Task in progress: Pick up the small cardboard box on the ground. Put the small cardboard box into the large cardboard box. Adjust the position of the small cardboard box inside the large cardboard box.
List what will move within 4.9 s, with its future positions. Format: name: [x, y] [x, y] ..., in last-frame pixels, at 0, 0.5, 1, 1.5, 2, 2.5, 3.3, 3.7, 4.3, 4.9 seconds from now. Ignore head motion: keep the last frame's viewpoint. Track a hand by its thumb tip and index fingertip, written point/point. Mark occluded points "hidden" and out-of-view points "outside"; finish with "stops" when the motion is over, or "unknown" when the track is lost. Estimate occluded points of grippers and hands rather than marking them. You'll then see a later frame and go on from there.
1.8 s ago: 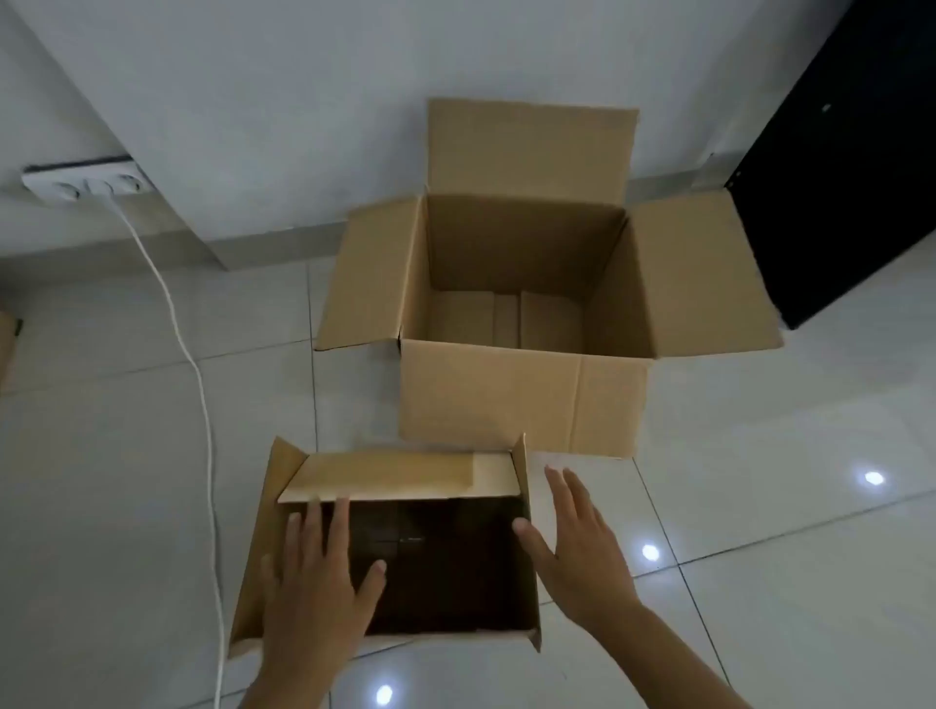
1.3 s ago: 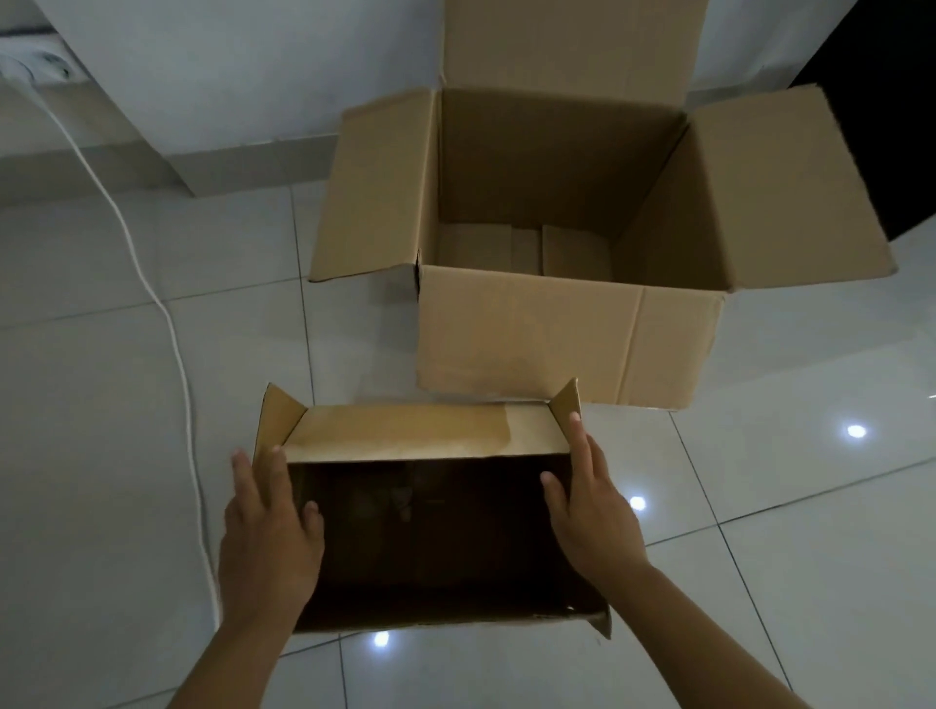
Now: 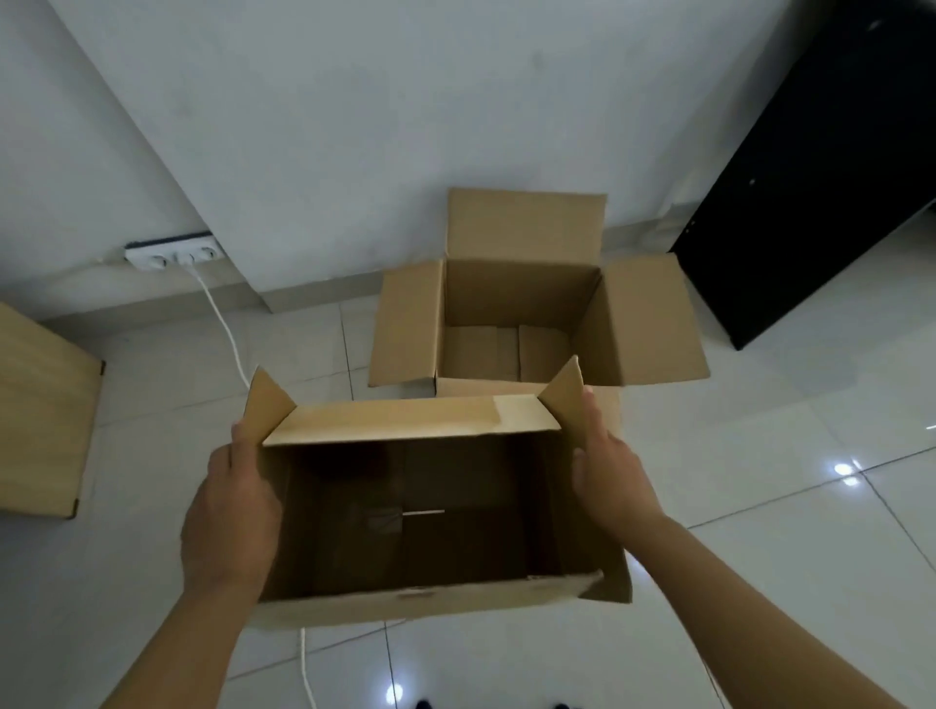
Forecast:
small cardboard box: [424, 504] [506, 345] [556, 267] [550, 244] [547, 288] [537, 337] [543, 333] [544, 334] [544, 337] [539, 341]
left hand: [261, 484]/[239, 427] [349, 301]/[336, 233] [446, 252]/[442, 205] [450, 211]/[450, 190] [464, 275]/[465, 246] [468, 339]/[466, 308] [524, 340]/[520, 322] [528, 306]/[519, 280] [531, 306]/[524, 278] [489, 339]/[476, 306]
right hand: [571, 447]/[586, 381] [660, 325]/[693, 255] [662, 261]/[678, 216] [655, 224]/[662, 195] [632, 273]/[639, 248] [607, 349]/[611, 313] [555, 342]/[557, 337] [562, 356]/[559, 338] [560, 357]/[557, 337] [544, 361]/[550, 350]

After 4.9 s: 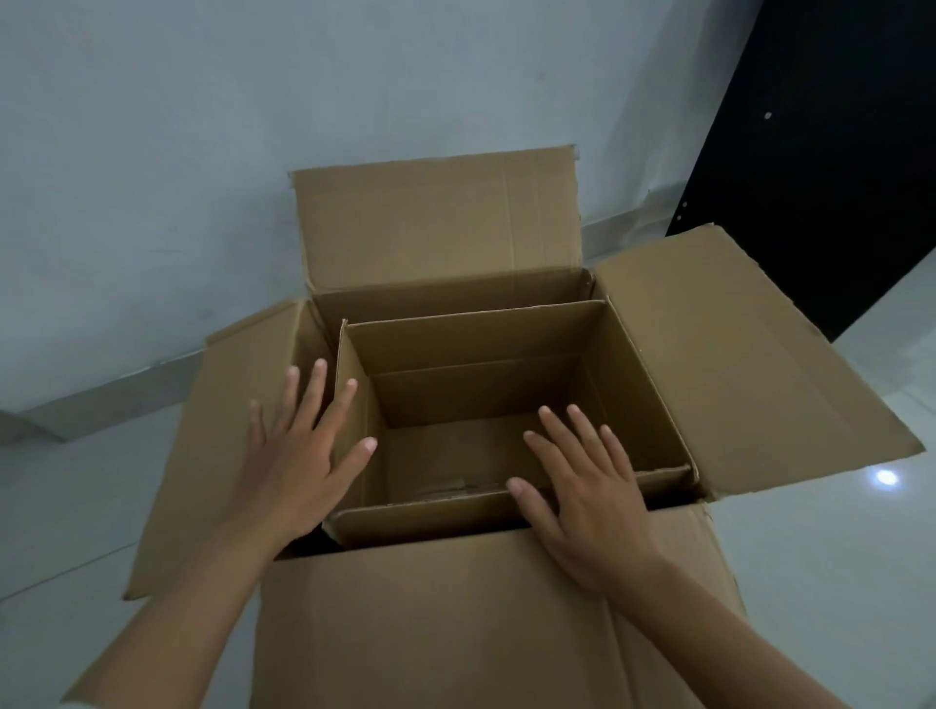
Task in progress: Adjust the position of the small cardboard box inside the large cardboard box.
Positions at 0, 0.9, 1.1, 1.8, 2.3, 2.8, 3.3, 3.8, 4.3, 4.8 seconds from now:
small cardboard box: [494, 417] [557, 348] [578, 319] [632, 250] [623, 271] [626, 269] [650, 254] [665, 236] [691, 215] [677, 232]
large cardboard box: [471, 409] [536, 345] [560, 318] [613, 254] [602, 278] [606, 274] [633, 256] [653, 236] [680, 212] [680, 212]
left hand: [373, 437]/[344, 365] [448, 381]/[419, 337] [486, 349]/[461, 310] [567, 283]/[523, 252] [517, 204]/[477, 177] [497, 188]/[446, 152] [530, 197]/[494, 157] [554, 178]/[523, 150] [616, 229]/[575, 205] [634, 215]/[605, 200]
right hand: [511, 467]/[522, 432] [609, 388]/[623, 347] [644, 353]/[648, 308] [694, 270]/[713, 234] [728, 243]/[778, 211] [731, 244]/[777, 212] [763, 234]/[802, 203] [786, 207]/[809, 190] [748, 234]/[742, 216] [732, 245]/[729, 225]

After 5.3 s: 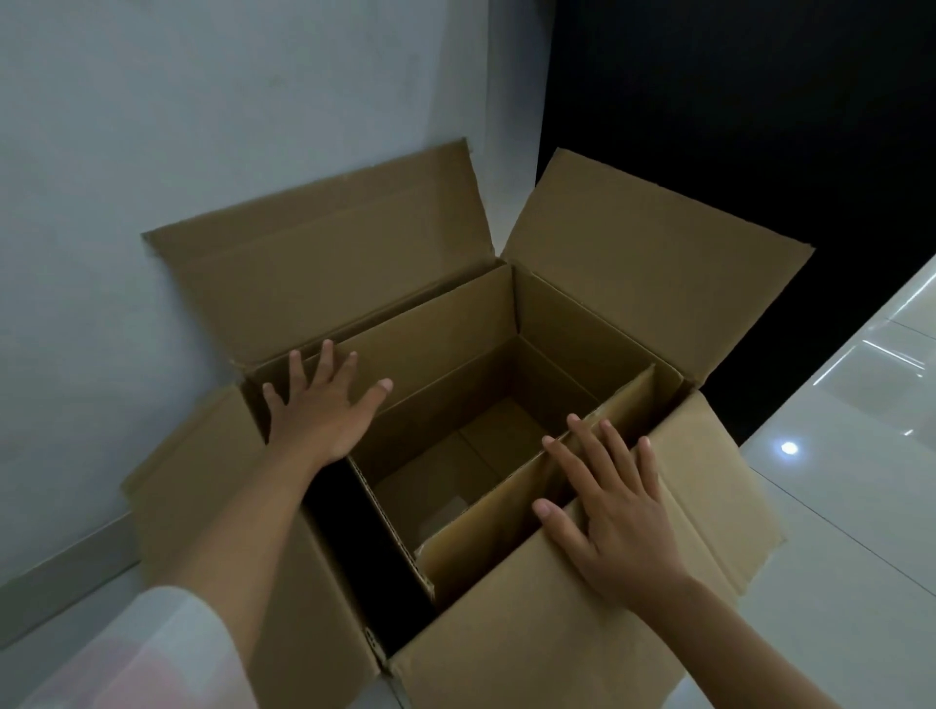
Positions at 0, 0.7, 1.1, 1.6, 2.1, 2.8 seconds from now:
left hand: [387, 379]/[355, 345] [396, 438]/[366, 389] [383, 389]/[327, 355] [374, 378]/[309, 359] [378, 367]/[358, 359] [340, 456]/[286, 417]
right hand: [535, 489]/[539, 429] [541, 523]/[555, 432] [525, 510]/[524, 427] [548, 515]/[564, 481] [543, 516]/[551, 450] [520, 514]/[540, 433]

